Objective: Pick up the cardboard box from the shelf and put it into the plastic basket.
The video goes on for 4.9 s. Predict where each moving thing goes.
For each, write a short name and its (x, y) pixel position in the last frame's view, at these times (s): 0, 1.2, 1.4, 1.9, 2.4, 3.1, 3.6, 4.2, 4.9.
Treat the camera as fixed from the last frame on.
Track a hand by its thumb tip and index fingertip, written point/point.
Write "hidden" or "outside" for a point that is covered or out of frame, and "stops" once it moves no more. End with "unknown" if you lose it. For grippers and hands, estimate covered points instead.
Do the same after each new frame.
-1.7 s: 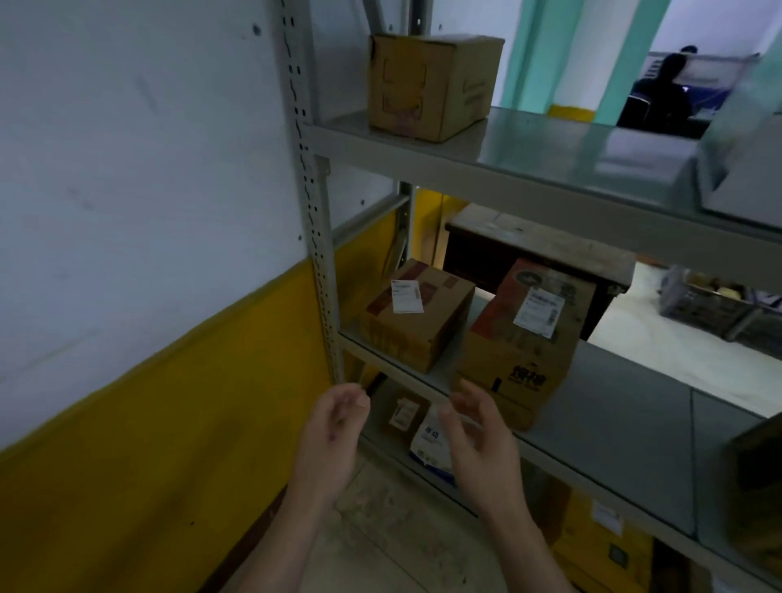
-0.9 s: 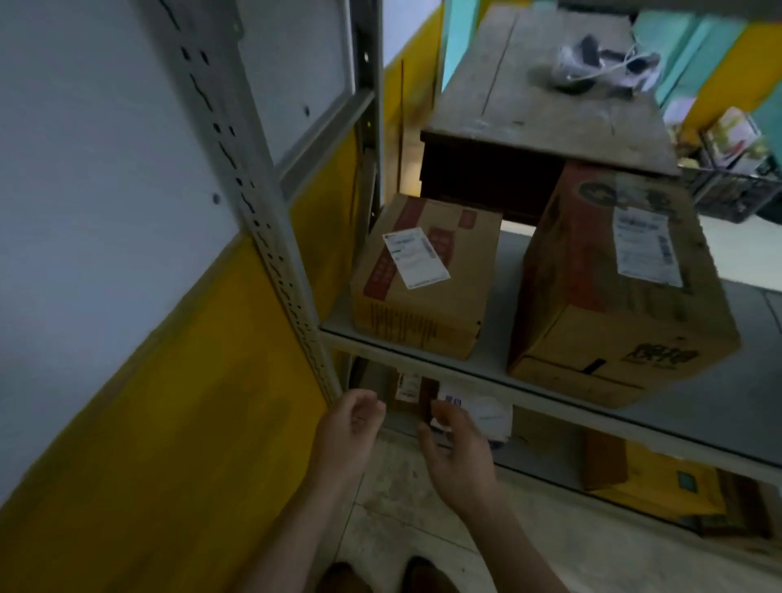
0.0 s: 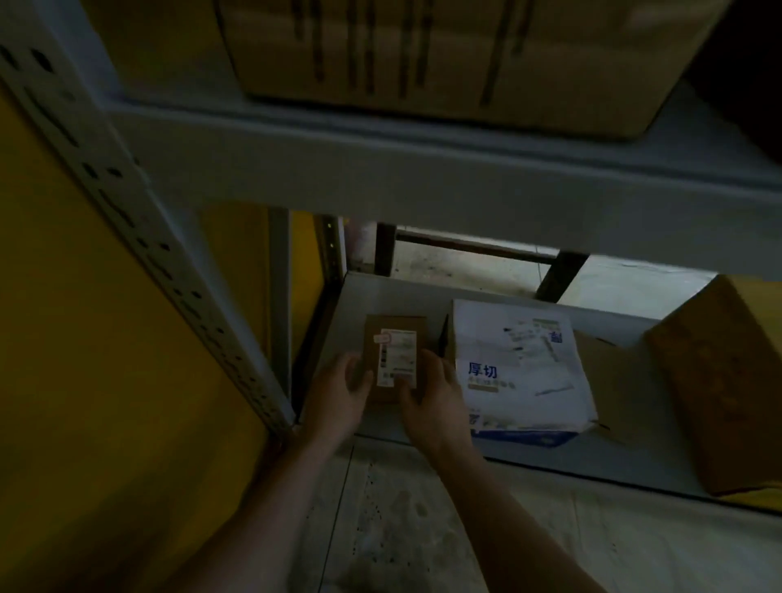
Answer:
small brown cardboard box with shipping label: (396, 356) (383, 350) (378, 336) (400, 315) (418, 364) (436, 350) (448, 333) (446, 340) (447, 352)
left hand: (369, 369)/(359, 352) (356, 379)/(349, 366) (348, 368)/(340, 353) (363, 341)/(345, 313) (439, 308)/(447, 290) (416, 302)/(428, 283) (396, 303)/(393, 275) (411, 393)/(390, 291) (410, 416)/(389, 303)
right hand: (398, 378)/(420, 350) (390, 384)/(406, 356) (398, 374)/(415, 346) (444, 339)/(445, 324) (468, 327)/(467, 314) (514, 320)/(538, 285) (460, 379)/(518, 309) (468, 419)/(519, 307) (470, 438)/(514, 325)

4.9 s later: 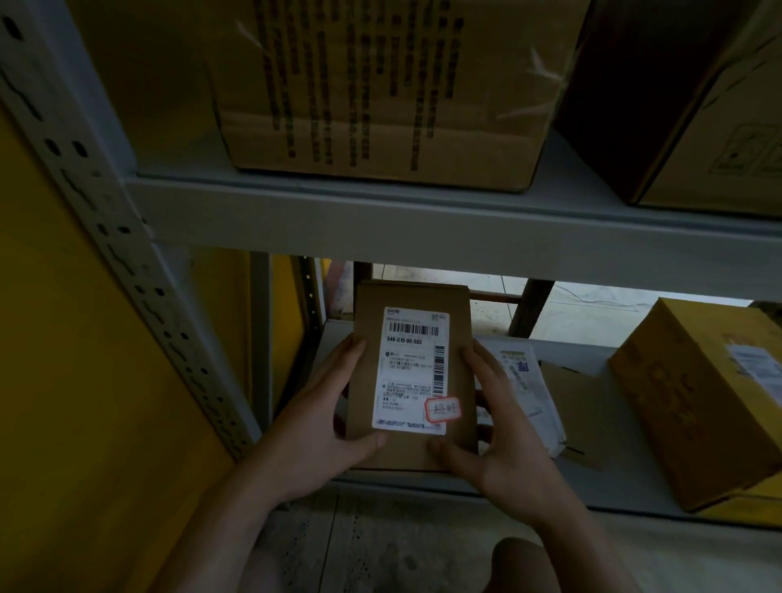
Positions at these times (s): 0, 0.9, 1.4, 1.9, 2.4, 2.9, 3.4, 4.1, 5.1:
small brown cardboard box with shipping label: (412, 374) (570, 419) hidden hidden hidden hidden hidden hidden outside
left hand: (383, 438)/(358, 334) (540, 504)/(509, 357) unknown
right hand: (435, 449)/(466, 345) (614, 497)/(655, 391) unknown

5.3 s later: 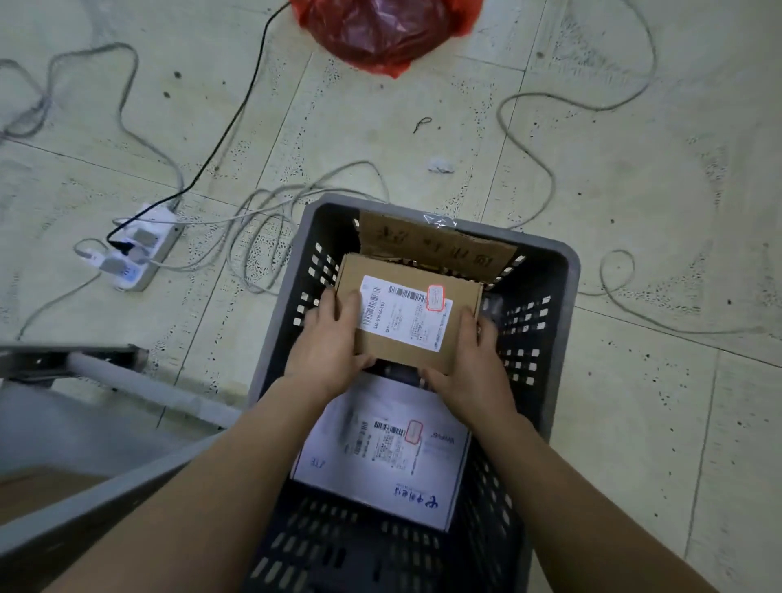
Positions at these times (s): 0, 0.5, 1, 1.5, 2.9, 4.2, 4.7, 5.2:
left hand: (371, 356)/(354, 293) (367, 339)/(355, 283) (397, 306)/(357, 248) unknown
right hand: (423, 367)/(464, 301) (417, 353)/(452, 296) (450, 311)/(496, 268) unknown

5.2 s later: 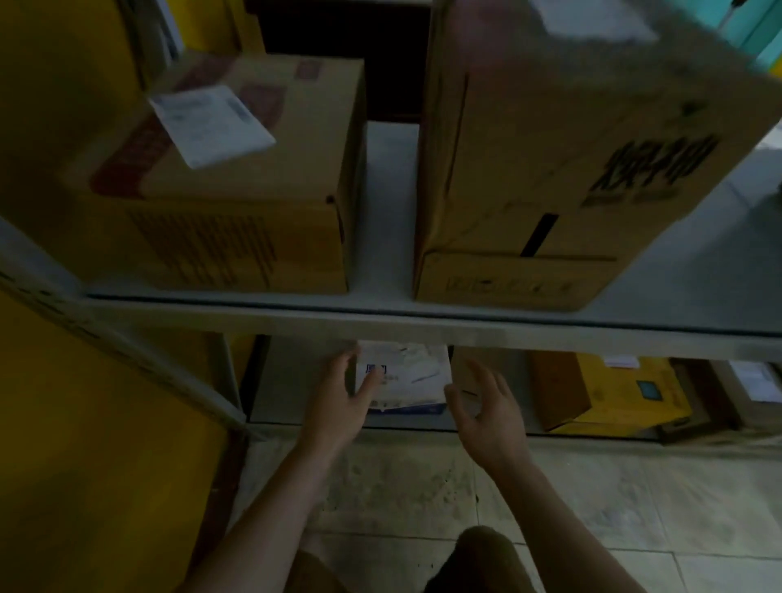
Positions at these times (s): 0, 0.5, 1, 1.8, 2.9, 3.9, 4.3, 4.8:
white and blue printed carton: (403, 375) (403, 375) (402, 366) (404, 370) (402, 384) (390, 363) stops
left hand: (378, 364)/(358, 345) (392, 368)/(376, 353) (391, 380)/(380, 360) (378, 411)/(348, 361) (380, 426)/(344, 374) (379, 380)/(367, 360) (381, 383)/(370, 362) (401, 364)/(384, 333)
right hand: (448, 385)/(465, 360) (429, 383)/(445, 361) (419, 381)/(441, 352) (425, 419)/(456, 375) (424, 433)/(456, 389) (410, 383)/(432, 350) (413, 385)/(433, 354) (442, 376)/(464, 353)

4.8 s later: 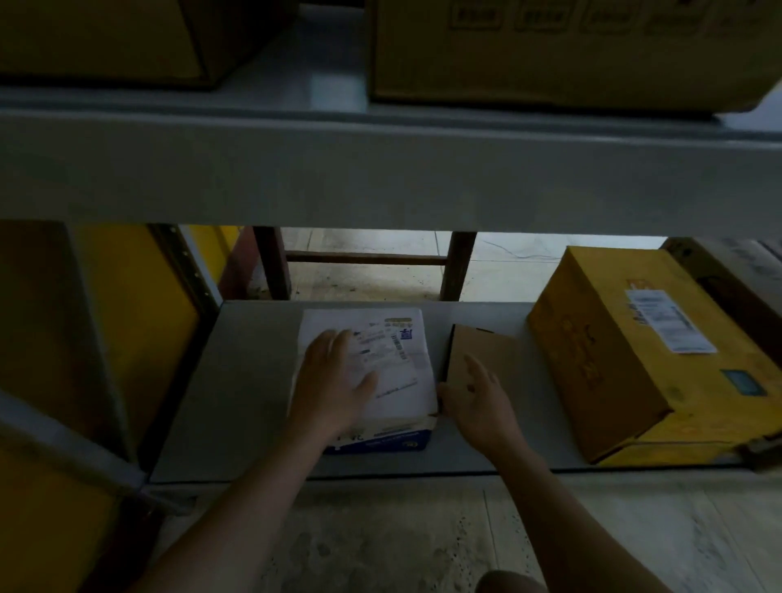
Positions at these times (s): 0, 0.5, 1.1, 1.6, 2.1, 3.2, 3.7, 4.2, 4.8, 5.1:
flat brown cardboard box with shipping label: (481, 367) (481, 367) (493, 370) (507, 360) (512, 323) (545, 313) (559, 322) (574, 387) (574, 358) (578, 330)
left hand: (375, 369)/(348, 324) (498, 384)/(480, 355) (467, 397)/(456, 377) (488, 386)/(475, 374) (521, 333)/(522, 349) (502, 319)/(514, 309) (507, 330)/(478, 309) (563, 332)/(557, 311) (519, 311)/(514, 298) (505, 297)/(493, 294)
right hand: (438, 383)/(466, 350) (514, 402)/(529, 376) (497, 410)/(517, 385) (527, 384)/(527, 370) (518, 364)/(527, 341) (552, 343)/(573, 319) (593, 331)/(592, 309) (593, 329)/(583, 315) (638, 318)/(664, 274) (596, 379)/(632, 315)

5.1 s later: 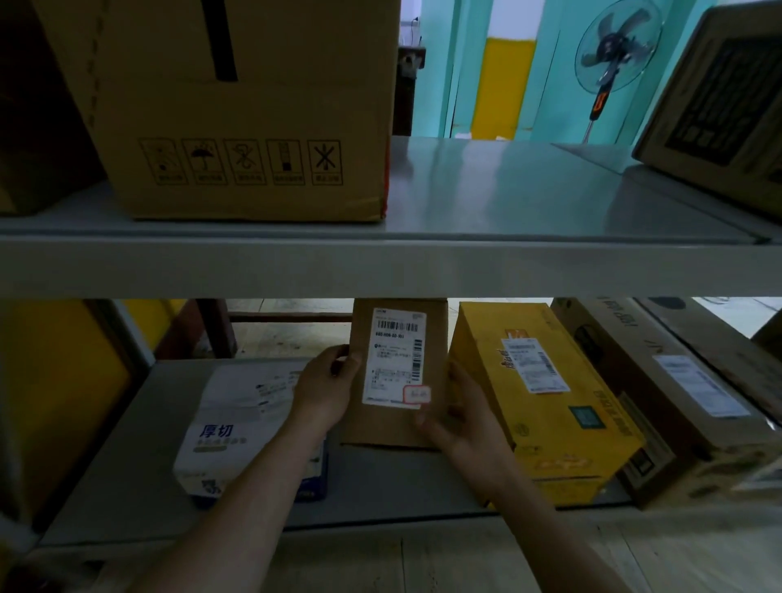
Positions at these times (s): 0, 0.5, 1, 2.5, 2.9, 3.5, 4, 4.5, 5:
flat brown cardboard box with shipping label: (396, 370) (396, 374) (402, 401) (636, 453) outside hidden hidden hidden hidden
left hand: (356, 345)/(356, 344) (381, 422)/(354, 350) (381, 473)/(341, 374) (577, 404)/(557, 338) outside unknown
right hand: (414, 413)/(448, 357) (422, 420)/(446, 355) (430, 467)/(459, 385) (700, 541)/(731, 462) unknown

